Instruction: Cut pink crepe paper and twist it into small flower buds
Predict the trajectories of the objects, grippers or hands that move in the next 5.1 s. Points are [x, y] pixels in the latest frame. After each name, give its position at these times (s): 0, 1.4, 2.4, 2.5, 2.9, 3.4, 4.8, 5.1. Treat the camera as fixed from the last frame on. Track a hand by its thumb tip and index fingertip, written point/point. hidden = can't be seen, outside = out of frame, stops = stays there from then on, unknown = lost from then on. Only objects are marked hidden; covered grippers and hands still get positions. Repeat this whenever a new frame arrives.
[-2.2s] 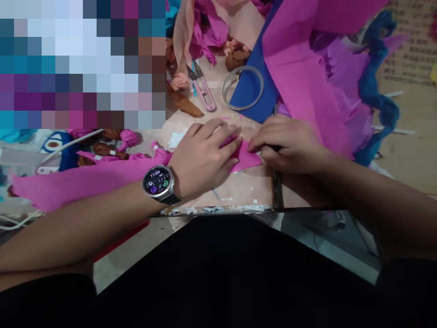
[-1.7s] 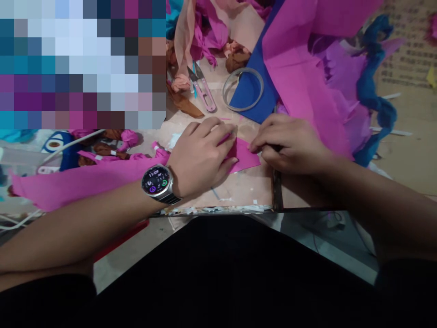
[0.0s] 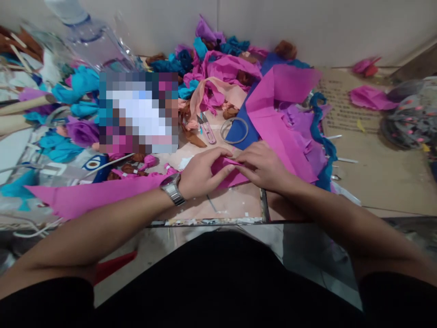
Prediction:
long pink crepe paper strip: [137, 186] [132, 187] [125, 188] stops
left hand: [235, 167]/[234, 157] [226, 155]/[226, 156] [228, 156]/[226, 161] [229, 157]/[226, 162] [226, 155]/[223, 160] [230, 157]/[225, 162] [228, 155]/[226, 155] [228, 156]/[225, 157]
right hand: [233, 166]/[232, 165] [231, 163]/[229, 153] [229, 162]/[228, 155] [229, 162]/[228, 156] [230, 161]/[229, 155] [230, 162]/[230, 156] stops

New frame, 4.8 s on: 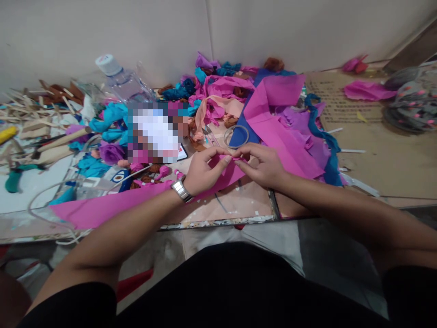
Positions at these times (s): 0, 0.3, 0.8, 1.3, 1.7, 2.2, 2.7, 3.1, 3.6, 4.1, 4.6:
left hand: [232, 156]/[230, 158] [232, 157]/[230, 159] [233, 158]/[231, 160] [233, 160]/[232, 161] [233, 161]/[233, 162] [234, 161]/[232, 163] [235, 162]/[233, 162] [232, 160]/[231, 161] [231, 161]/[232, 162] [230, 164]/[231, 166] [233, 159]/[228, 168]

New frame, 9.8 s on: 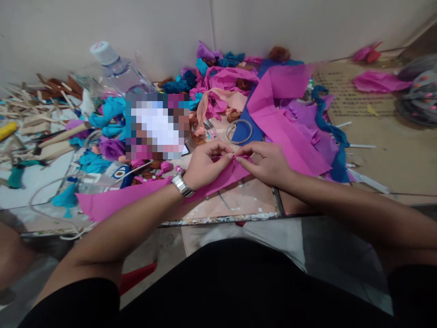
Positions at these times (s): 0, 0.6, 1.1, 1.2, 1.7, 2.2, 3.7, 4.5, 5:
left hand: [235, 155]/[233, 155] [236, 157]/[234, 154] [237, 157]/[235, 155] [238, 157]/[235, 155] [234, 159]/[236, 156] [235, 159]/[238, 155] [235, 164]/[237, 156] [231, 160]/[236, 154] [228, 164]/[236, 153]

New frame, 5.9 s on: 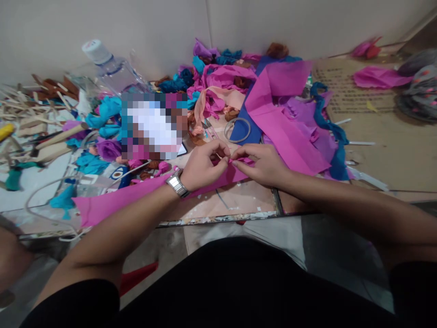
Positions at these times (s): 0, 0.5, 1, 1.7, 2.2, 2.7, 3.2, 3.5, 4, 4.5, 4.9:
left hand: [229, 160]/[229, 157] [231, 160]/[232, 157] [230, 160]/[233, 159] [231, 161]/[235, 158] [233, 162]/[235, 159] [228, 159]/[233, 152] [223, 167]/[229, 163] [222, 167]/[227, 165] [228, 164]/[230, 160] [227, 165]/[230, 160] [218, 161]/[224, 158]

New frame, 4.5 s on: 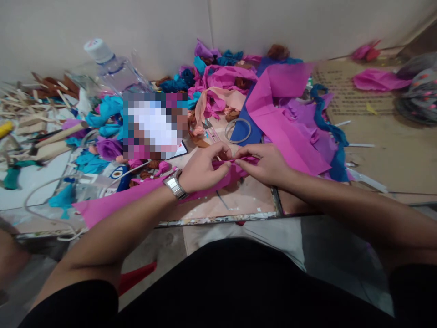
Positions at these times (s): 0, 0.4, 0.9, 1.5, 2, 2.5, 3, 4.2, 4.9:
left hand: [228, 165]/[231, 160] [218, 162]/[225, 159] [226, 162]/[229, 158] [216, 158]/[220, 155] [223, 166]/[225, 171] [222, 163]/[228, 165] [231, 160]/[225, 171] [233, 160]/[233, 164] [231, 161]/[231, 161]

